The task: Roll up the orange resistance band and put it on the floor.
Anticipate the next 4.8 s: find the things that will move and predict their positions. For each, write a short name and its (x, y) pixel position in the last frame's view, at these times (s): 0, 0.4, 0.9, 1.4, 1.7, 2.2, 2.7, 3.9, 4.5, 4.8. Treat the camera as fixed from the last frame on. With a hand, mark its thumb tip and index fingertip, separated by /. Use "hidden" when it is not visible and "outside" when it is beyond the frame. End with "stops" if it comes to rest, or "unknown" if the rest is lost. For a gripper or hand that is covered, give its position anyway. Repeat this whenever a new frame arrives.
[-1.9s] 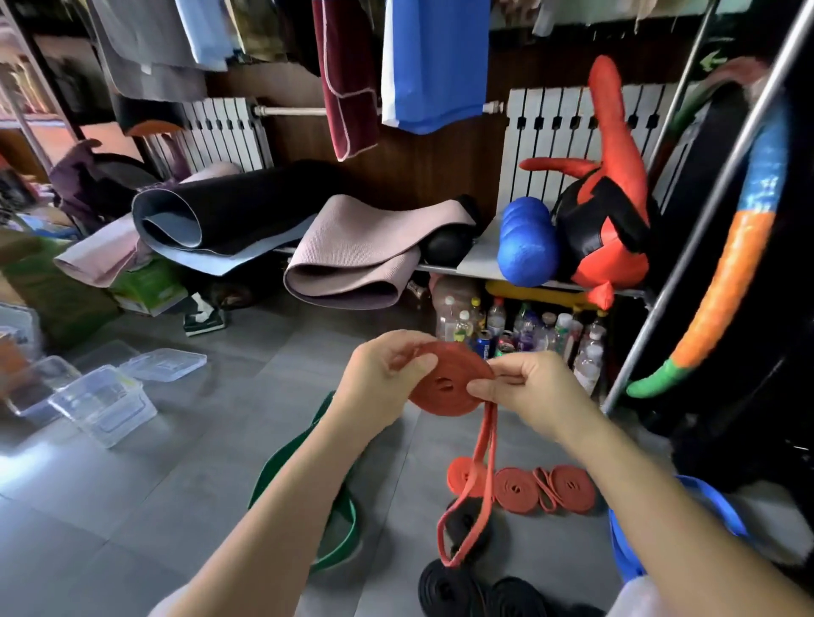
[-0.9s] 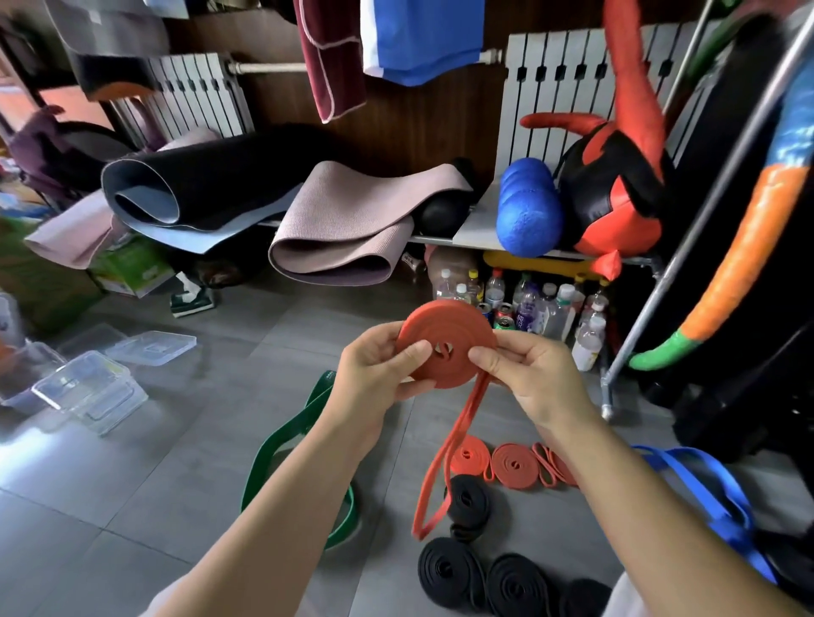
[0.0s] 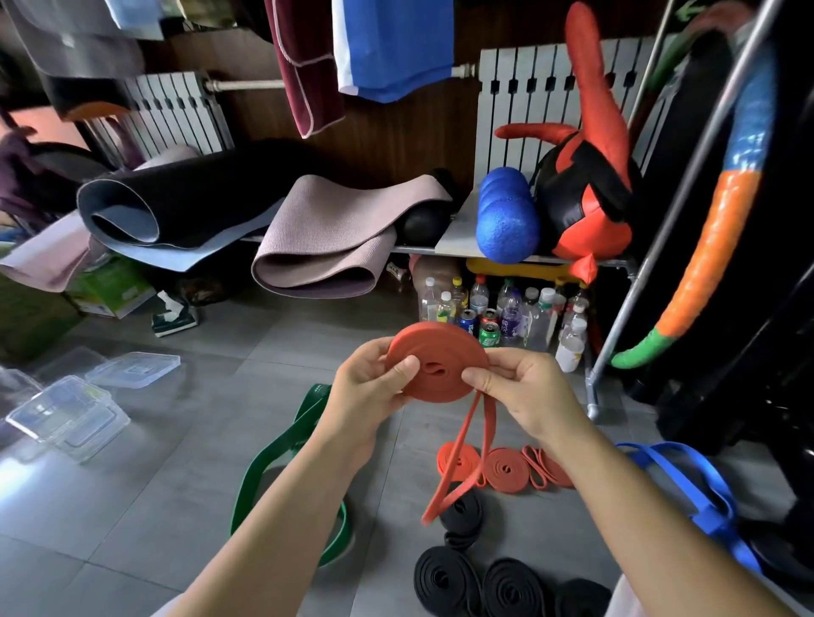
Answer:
orange resistance band: (436, 363) (445, 408) (449, 372) (456, 417) (460, 422) (448, 402) (456, 386) (448, 400) (463, 424) (468, 437)
left hand: (422, 363)/(419, 347) (434, 393)/(453, 365) (429, 367)/(430, 343) (451, 391)/(466, 375) (456, 397)/(468, 391) (427, 380)/(437, 365) (430, 363)/(436, 360) (428, 384)/(433, 368) (461, 408)/(445, 387) (450, 423)/(474, 372)
right hand: (459, 376)/(460, 359) (449, 404)/(446, 386) (476, 376)/(472, 358) (465, 410)/(455, 390) (465, 413)/(456, 390) (478, 407)/(480, 381) (484, 398)/(491, 385) (483, 398)/(484, 376) (482, 412)/(480, 392) (481, 423)/(482, 395)

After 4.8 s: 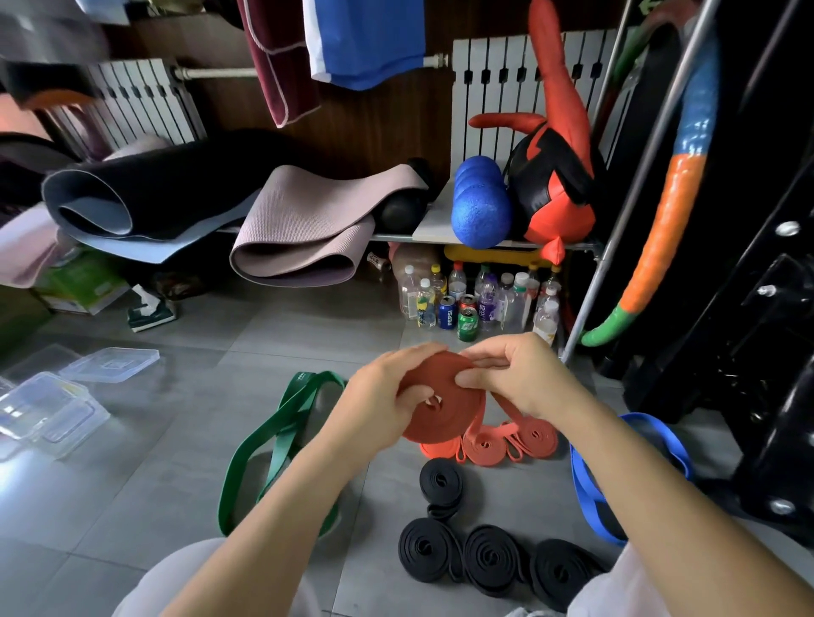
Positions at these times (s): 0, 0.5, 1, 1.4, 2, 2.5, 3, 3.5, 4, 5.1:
orange resistance band: (440, 398) (361, 348) (408, 391) (435, 419) (418, 410) (424, 381) (425, 394) (420, 363) (430, 330) (453, 403)
left hand: (423, 387)/(444, 339) (344, 345)/(343, 295) (390, 382)/(406, 336) (426, 403)/(432, 365) (408, 387)/(412, 370) (407, 369)/(403, 347) (403, 381)/(423, 338) (392, 359)/(397, 313) (405, 321)/(396, 299) (441, 400)/(445, 403)
right hand: (451, 385)/(452, 359) (486, 392)/(488, 387) (457, 436)/(481, 393) (446, 408)/(443, 388) (443, 406)/(440, 384) (455, 381)/(456, 363) (450, 388)/(443, 368) (460, 378)/(456, 359) (459, 335)/(461, 329) (468, 413)/(476, 414)

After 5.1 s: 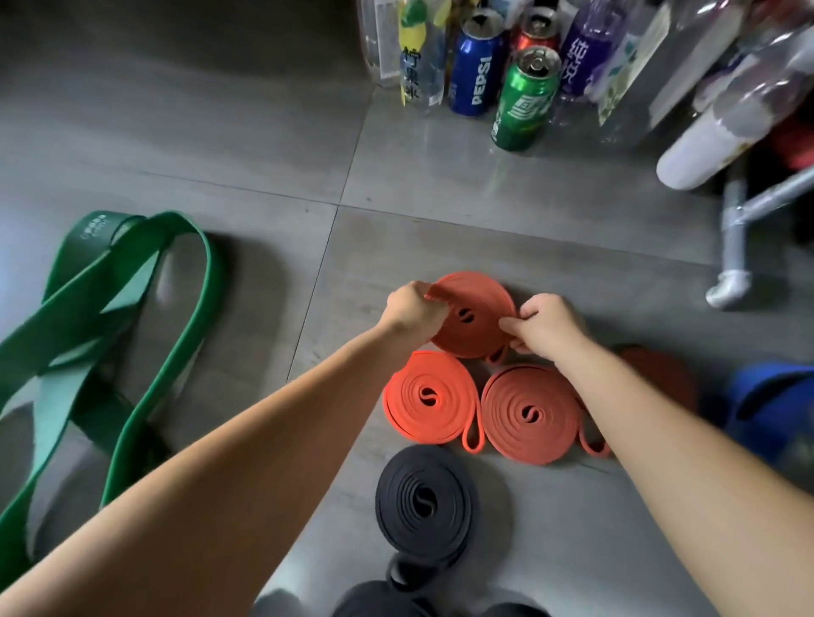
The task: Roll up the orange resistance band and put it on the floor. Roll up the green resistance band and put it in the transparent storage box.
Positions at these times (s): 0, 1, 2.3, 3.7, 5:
orange resistance band: (469, 314) (472, 335) stops
left hand: (441, 305)/(449, 307) (199, 494)/(180, 441) unknown
right hand: (496, 324)/(517, 336) (367, 423)/(385, 387) unknown

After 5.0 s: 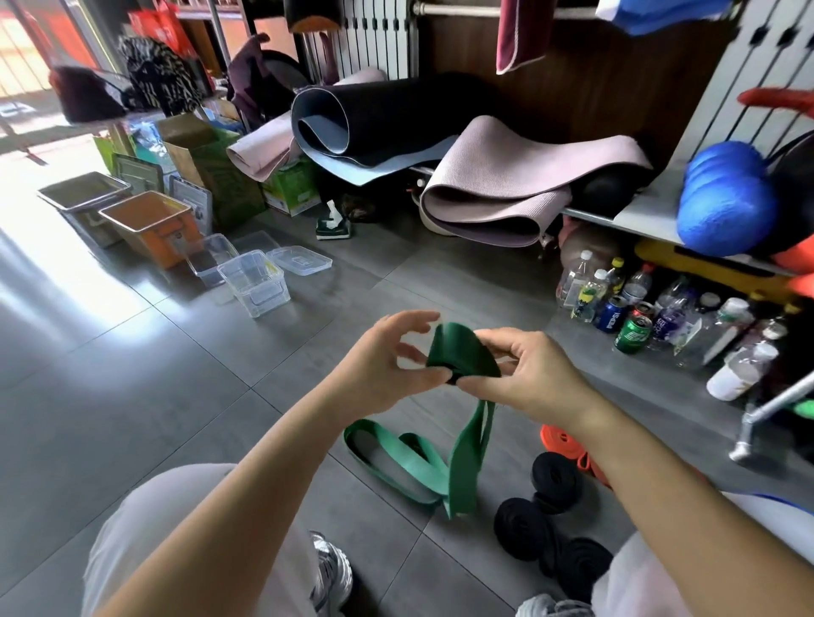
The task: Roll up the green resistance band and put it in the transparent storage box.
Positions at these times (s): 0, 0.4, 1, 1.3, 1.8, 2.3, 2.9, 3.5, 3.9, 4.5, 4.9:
green resistance band: (460, 354) (450, 389) (448, 315) (447, 366) (455, 304) (462, 348) (451, 151) (451, 238) (461, 370) (465, 368) (459, 403)
left hand: (443, 374)/(444, 319) (442, 409)/(446, 367) (447, 339)/(448, 299) (443, 395)/(448, 332) (451, 325)/(448, 282) (463, 374)/(464, 321) (443, 129)/(450, 81) (443, 259)/(440, 180) (443, 405)/(451, 349) (470, 426)/(473, 371) (452, 440)/(482, 351)
right hand: (454, 382)/(446, 345) (449, 416)/(442, 376) (441, 353)/(443, 300) (435, 395)/(431, 359) (464, 353)/(464, 296) (453, 384)/(447, 330) (466, 204)/(469, 132) (460, 299)/(454, 232) (467, 431)/(458, 368) (480, 433)/(479, 366) (459, 465)/(457, 398)

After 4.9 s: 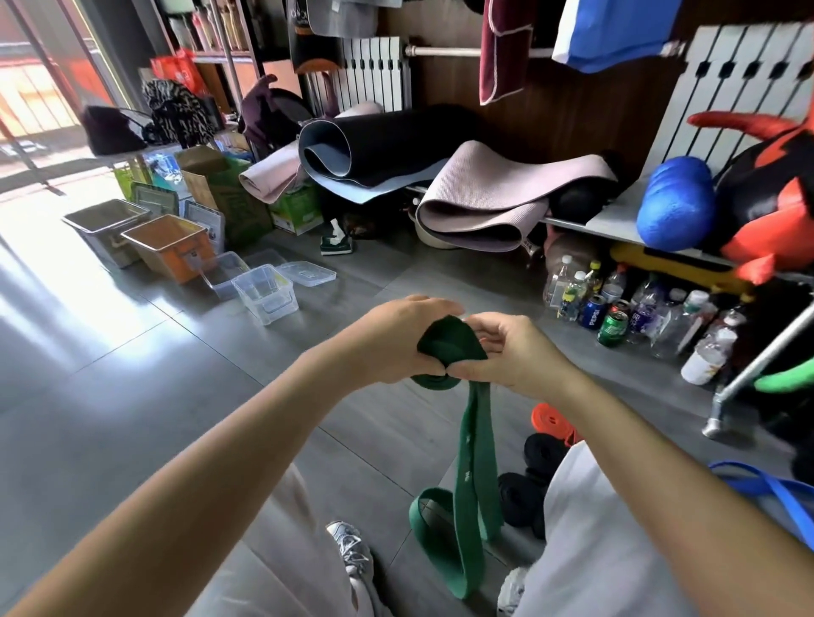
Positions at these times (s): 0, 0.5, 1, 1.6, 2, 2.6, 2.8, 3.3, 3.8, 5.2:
green resistance band: (449, 350) (453, 294) (459, 315) (456, 223) (462, 270) (454, 257) (455, 290) (446, 264) (458, 295) (455, 277)
left hand: (443, 363)/(463, 301) (450, 309)/(436, 261) (445, 321)/(465, 271) (451, 234)/(435, 205) (462, 286)/(468, 238) (454, 263)/(439, 242) (443, 307)/(449, 248) (441, 275)/(429, 230) (444, 316)/(456, 256) (445, 286)/(444, 238)
right hand: (447, 372)/(445, 329) (468, 332)/(469, 282) (459, 334)/(461, 291) (469, 253)/(476, 217) (464, 281)/(459, 245) (470, 273)/(471, 241) (458, 306)/(461, 266) (468, 290)/(466, 257) (461, 304)/(457, 267) (476, 294)/(474, 253)

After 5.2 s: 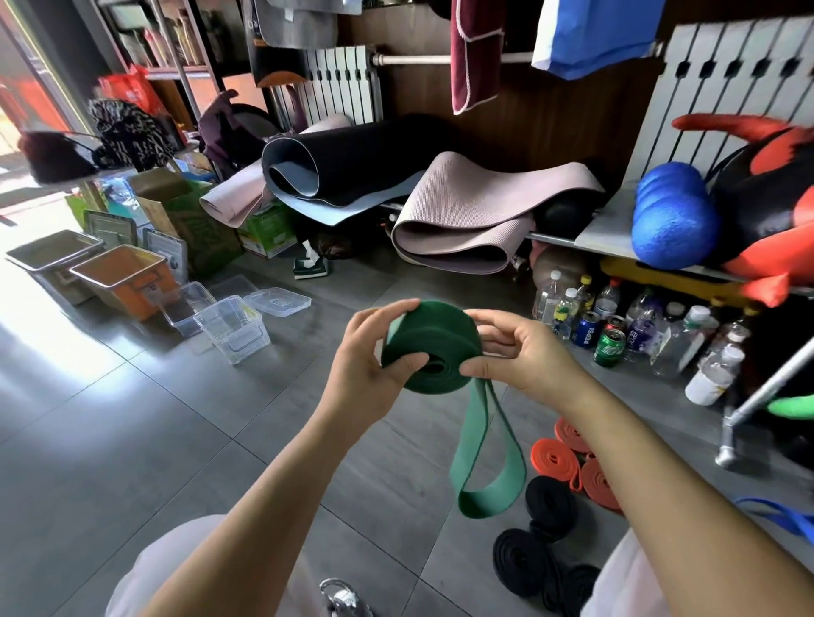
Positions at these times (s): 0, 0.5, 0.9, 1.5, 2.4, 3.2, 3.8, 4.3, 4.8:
green resistance band: (432, 347) (442, 330) (447, 357) (445, 391) (445, 336) (441, 396) (438, 356) (441, 345) (453, 299)
left hand: (421, 356)/(416, 300) (432, 341)/(401, 302) (418, 353)/(423, 329) (446, 406)/(439, 321) (434, 339)/(420, 290) (443, 385)/(438, 352) (424, 347)/(420, 321) (423, 328)/(423, 320) (385, 295)/(406, 291)
right hand: (460, 373)/(456, 314) (477, 354)/(475, 314) (477, 364)/(472, 324) (462, 397)/(457, 356) (486, 371)/(475, 325) (473, 405)/(464, 360) (497, 401)/(470, 352) (480, 372)/(474, 345) (486, 331)/(479, 319)

